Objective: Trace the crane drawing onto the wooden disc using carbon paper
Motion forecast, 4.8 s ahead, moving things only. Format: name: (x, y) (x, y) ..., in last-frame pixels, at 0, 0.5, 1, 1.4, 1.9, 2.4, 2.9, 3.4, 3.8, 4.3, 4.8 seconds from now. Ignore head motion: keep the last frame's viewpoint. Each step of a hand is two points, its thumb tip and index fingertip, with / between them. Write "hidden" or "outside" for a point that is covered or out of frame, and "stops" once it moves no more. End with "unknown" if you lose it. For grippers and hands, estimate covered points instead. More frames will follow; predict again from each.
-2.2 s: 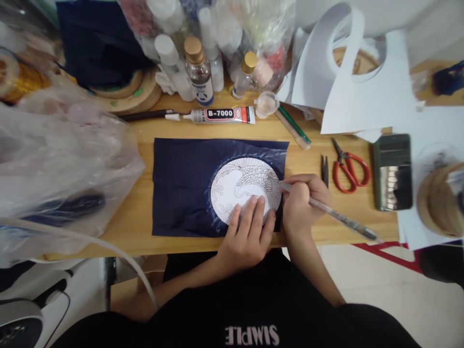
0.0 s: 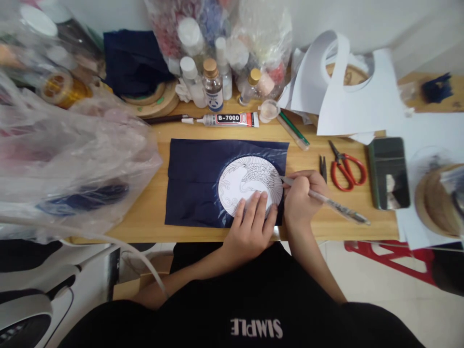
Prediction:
left hand: (273, 225)/(274, 206) (272, 224)/(274, 206) (275, 226)/(274, 206) (272, 224)/(274, 206) (271, 223)/(274, 205) (271, 223)/(274, 205) (272, 223)/(274, 205) (272, 225)/(274, 205) (276, 228)/(274, 205) (275, 226)/(274, 206) (281, 232)/(274, 205)

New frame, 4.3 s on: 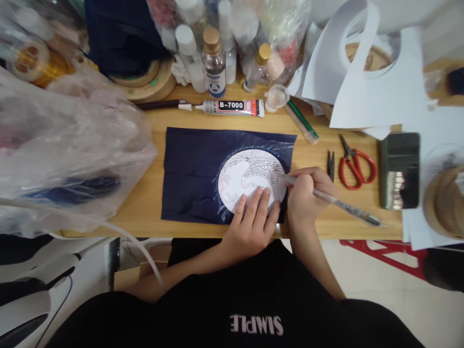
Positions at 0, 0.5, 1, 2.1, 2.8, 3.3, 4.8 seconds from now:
left hand: (276, 224)/(277, 203) (283, 230)/(277, 202) (283, 231)/(276, 203) (280, 227)/(277, 203) (278, 225)/(277, 203) (275, 223)/(276, 203) (280, 227)/(277, 202)

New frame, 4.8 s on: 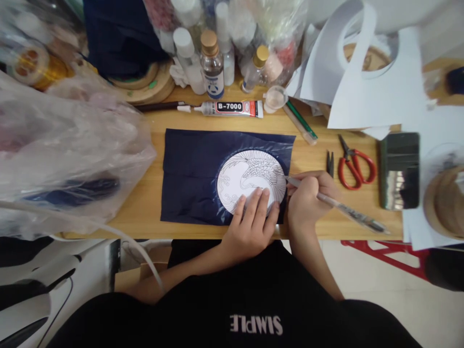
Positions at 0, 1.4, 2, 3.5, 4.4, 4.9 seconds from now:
clear ballpoint pen: (334, 203) (331, 204) (335, 205) (337, 205) (339, 206) (348, 222)
right hand: (304, 183)/(296, 180) (300, 184)/(290, 180) (301, 184)/(290, 181) (306, 184)/(296, 181) (304, 184)/(297, 181) (315, 188)/(308, 184)

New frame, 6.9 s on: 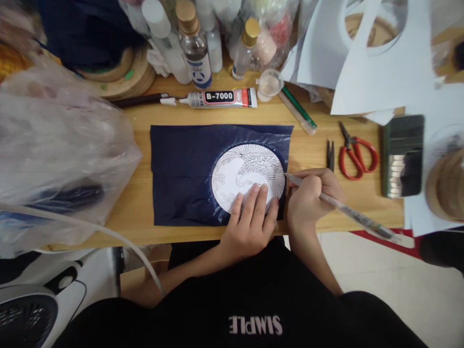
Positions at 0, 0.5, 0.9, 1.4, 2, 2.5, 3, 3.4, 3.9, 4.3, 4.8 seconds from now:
right hand: (305, 181)/(295, 178) (300, 184)/(287, 180) (300, 182)/(287, 180) (301, 183)/(290, 179) (306, 184)/(295, 181) (301, 184)/(289, 181) stops

